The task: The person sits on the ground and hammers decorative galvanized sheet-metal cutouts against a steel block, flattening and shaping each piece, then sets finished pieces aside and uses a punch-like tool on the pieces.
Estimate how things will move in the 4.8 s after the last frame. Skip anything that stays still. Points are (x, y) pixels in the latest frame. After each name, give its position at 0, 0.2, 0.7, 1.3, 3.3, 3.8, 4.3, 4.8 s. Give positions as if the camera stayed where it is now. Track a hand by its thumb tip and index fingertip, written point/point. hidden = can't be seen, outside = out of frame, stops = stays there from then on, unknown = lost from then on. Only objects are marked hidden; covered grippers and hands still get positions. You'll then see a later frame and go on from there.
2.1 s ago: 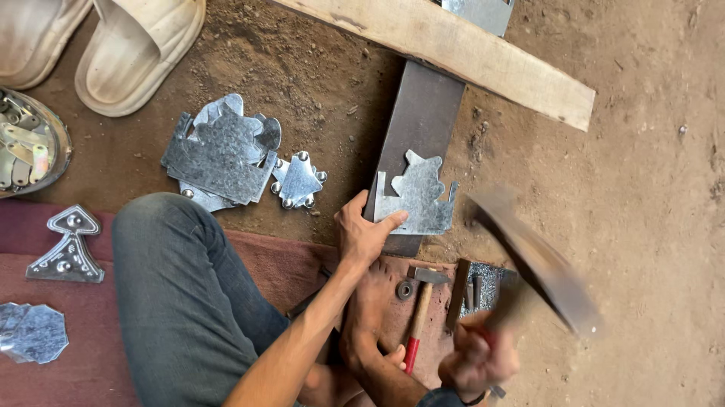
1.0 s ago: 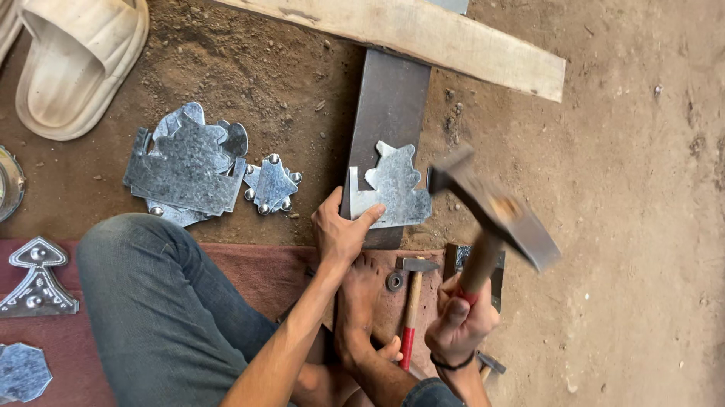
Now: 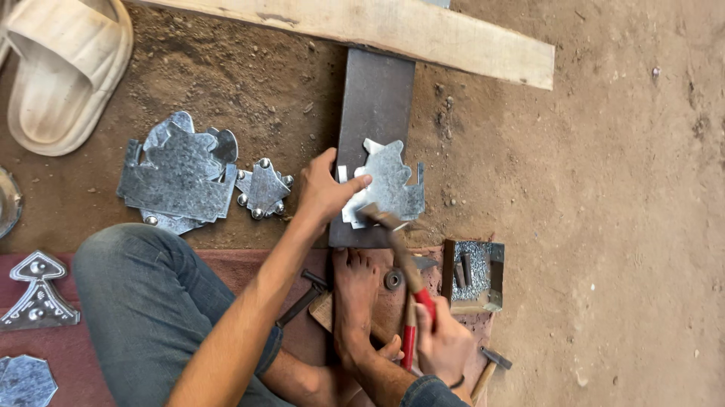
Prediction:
large red-handled hammer: (408, 267) (566, 318) (436, 217) (489, 199) (388, 258) (387, 260) (426, 211) (573, 268)
pronged sheet-metal cutout: (385, 188) (384, 188) (386, 188) (385, 190) (182, 177) stops
pronged sheet-metal cutout: hidden hidden hidden hidden outside outside (356, 174) (358, 175)
left hand: (369, 183)/(349, 166) (380, 202)/(350, 175) (375, 202)/(351, 182) (377, 172)/(353, 155) outside outside (359, 147)/(356, 120) (348, 185)/(325, 172)
right hand: (426, 309)/(432, 310) (479, 316)/(460, 308) (448, 263)/(441, 267) (465, 250)/(457, 252) (394, 291)/(398, 280) (348, 262)/(359, 258) (368, 204)/(376, 203) (491, 297)/(485, 286)

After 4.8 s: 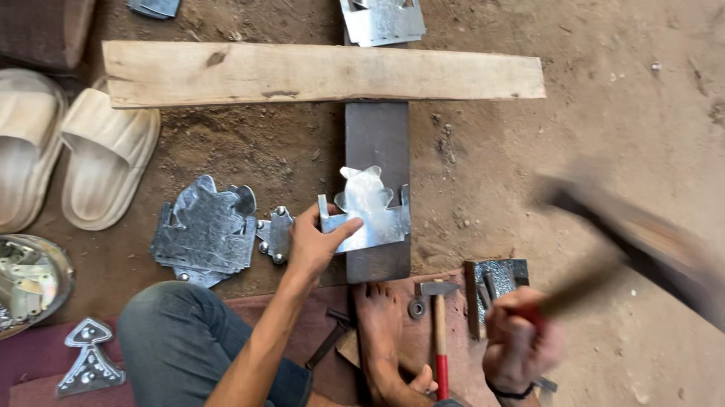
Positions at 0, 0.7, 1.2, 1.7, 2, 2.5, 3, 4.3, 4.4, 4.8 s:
large red-handled hammer: (589, 283) (411, 223) (479, 198) (599, 274) (477, 226) (590, 290) (525, 293) (472, 233) (610, 284) (522, 301)
pronged sheet-metal cutout: (367, 213) (367, 220) (368, 219) (367, 218) (368, 217) (368, 219) (369, 218) (366, 221) (357, 227) (357, 228)
left hand: (359, 222)/(337, 213) (361, 229)/(336, 234) (362, 230)/(337, 235) (361, 229)/(336, 235) (363, 229)/(337, 232) (363, 229)/(338, 234) (365, 228)/(341, 235) (359, 232)/(336, 241) (353, 237)/(330, 248) (351, 241)/(326, 251)
right hand: (510, 320)/(504, 309) (441, 271)/(445, 260) (466, 272)/(455, 271) (488, 295)/(476, 287) (471, 287)/(466, 283) (492, 311)/(479, 300) (482, 311)/(470, 308) (480, 293)/(465, 298) (520, 322)/(492, 317) (481, 323)/(476, 314)

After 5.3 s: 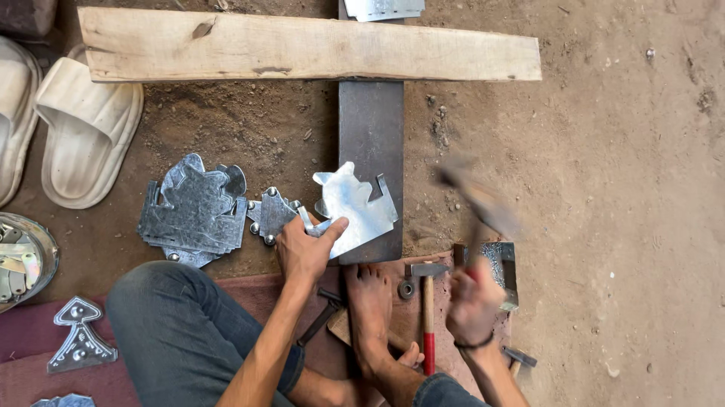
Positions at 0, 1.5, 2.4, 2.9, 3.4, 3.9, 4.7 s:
large red-handled hammer: (477, 240) (456, 265) (414, 228) (468, 210) (484, 255) (394, 216) (415, 277)
pronged sheet-metal cutout: (350, 210) (385, 202) stops
left hand: (346, 223)/(320, 233) (380, 215)/(334, 197) (376, 216)/(359, 210) (377, 216)/(360, 212) (379, 215)/(359, 208) (378, 215)/(359, 208) (372, 203)/(363, 195)
right hand: (461, 269)/(456, 279) (461, 303)/(456, 310) (454, 277)/(452, 277) (468, 280)/(452, 281) (451, 293)/(443, 286) (422, 267)/(425, 271) (432, 318)/(437, 315)

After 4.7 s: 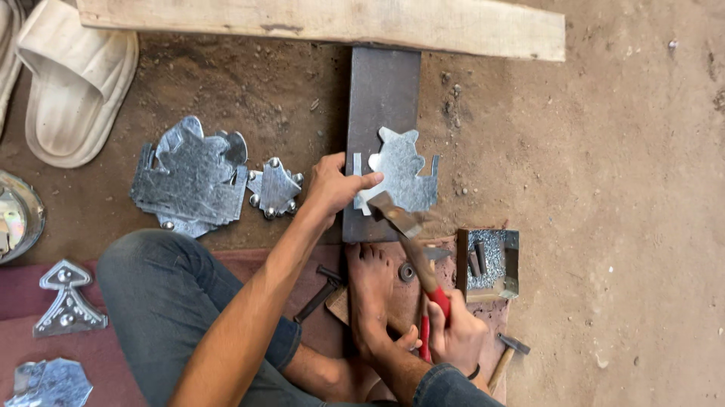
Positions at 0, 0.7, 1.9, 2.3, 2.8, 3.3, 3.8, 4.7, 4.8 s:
large red-handled hammer: (418, 260) (413, 260) (481, 181) (523, 184) (442, 179) (466, 197) (463, 229) (411, 194) (411, 211)
pronged sheet-metal cutout: (398, 176) (397, 176) (397, 177) (396, 176) (397, 177) (396, 176) (397, 176) (387, 181) (357, 180)
left hand: (379, 180)/(370, 172) (260, 195)/(306, 177) (391, 189)/(362, 170) (390, 189)/(363, 169) (389, 188)/(363, 169) (390, 189)/(363, 171) (391, 188)/(364, 171) (378, 190)/(358, 177) (344, 188)/(331, 178)
right hand: (434, 302)/(438, 300) (426, 300)/(435, 305) (462, 234)/(456, 236) (478, 235)/(465, 238) (460, 226)/(461, 231) (462, 254)/(454, 255) (454, 260)/(453, 263) (425, 241)/(429, 240) (421, 253)/(425, 251)

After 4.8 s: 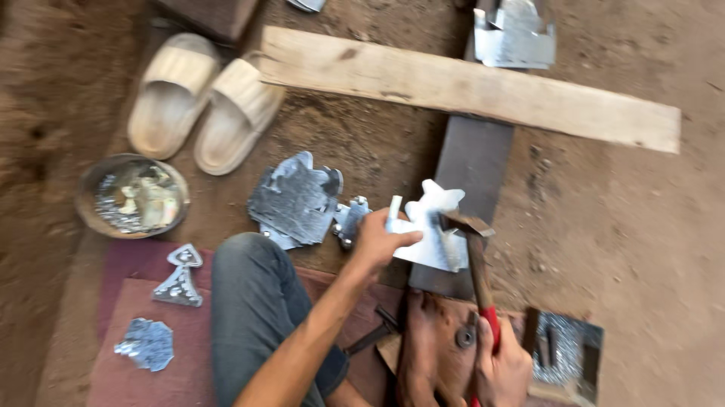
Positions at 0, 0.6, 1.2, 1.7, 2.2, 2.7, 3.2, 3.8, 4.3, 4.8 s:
large red-handled hammer: (479, 274) (471, 283) (442, 292) (446, 296) (507, 288) (493, 247) (532, 236) (595, 351) (506, 278) (497, 293)
pronged sheet-metal cutout: (432, 231) (294, 205) stops
pronged sheet-metal cutout: (514, 36) (514, 36) (528, 37) (581, 36) (453, 233) (442, 236) stops
left hand: (418, 236)/(406, 224) (278, 207)/(256, 179) (516, 34)/outside (517, 51)/(531, 30) (429, 214)/(407, 171) (427, 239)/(405, 238) (428, 240)/(407, 238) (425, 243)/(398, 252) (430, 244)/(402, 251) (419, 244)/(404, 252)
right hand: (483, 319)/(488, 319) (472, 326)/(479, 332) (451, 336)/(463, 330) (446, 326)/(456, 325) (503, 336)/(501, 334) (511, 305)/(511, 302) (530, 305)/(523, 301) (525, 344)/(517, 334) (518, 336)/(508, 339) (512, 350)/(508, 344)

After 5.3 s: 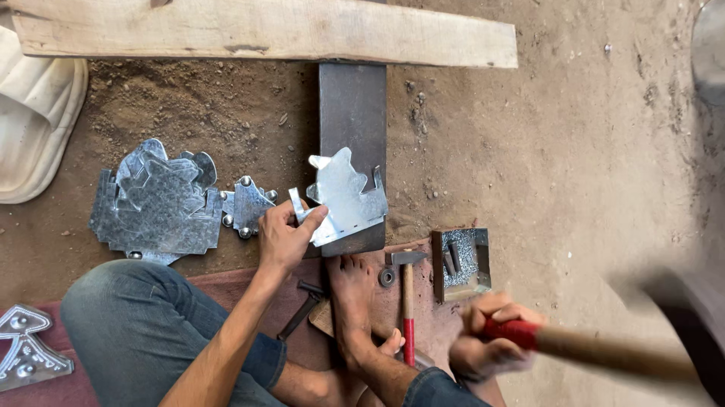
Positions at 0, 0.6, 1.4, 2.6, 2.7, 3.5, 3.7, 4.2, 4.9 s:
large red-handled hammer: (612, 355) (401, 231) (393, 225) (453, 235) (442, 254) (416, 269) (431, 256) (429, 211) (627, 290)
pronged sheet-metal cutout: (341, 200) (335, 203) (310, 198) (335, 202) (333, 202) (338, 200) (344, 200) (369, 192) (371, 191)
left hand: (323, 209)/(312, 223) (317, 213)/(304, 227) (294, 212)/(281, 224) (315, 210)/(301, 222) (315, 210)/(302, 222) (320, 212)/(297, 223) (331, 209)/(296, 223) (358, 204)/(310, 186) (364, 207)/(346, 196)
right hand: (494, 332)/(477, 312) (416, 275)/(417, 280) (418, 277)/(421, 276) (445, 279)/(434, 274) (434, 281)/(430, 278) (432, 306)/(429, 311) (439, 296)/(434, 302) (437, 259)/(428, 260) (519, 301)/(484, 286)

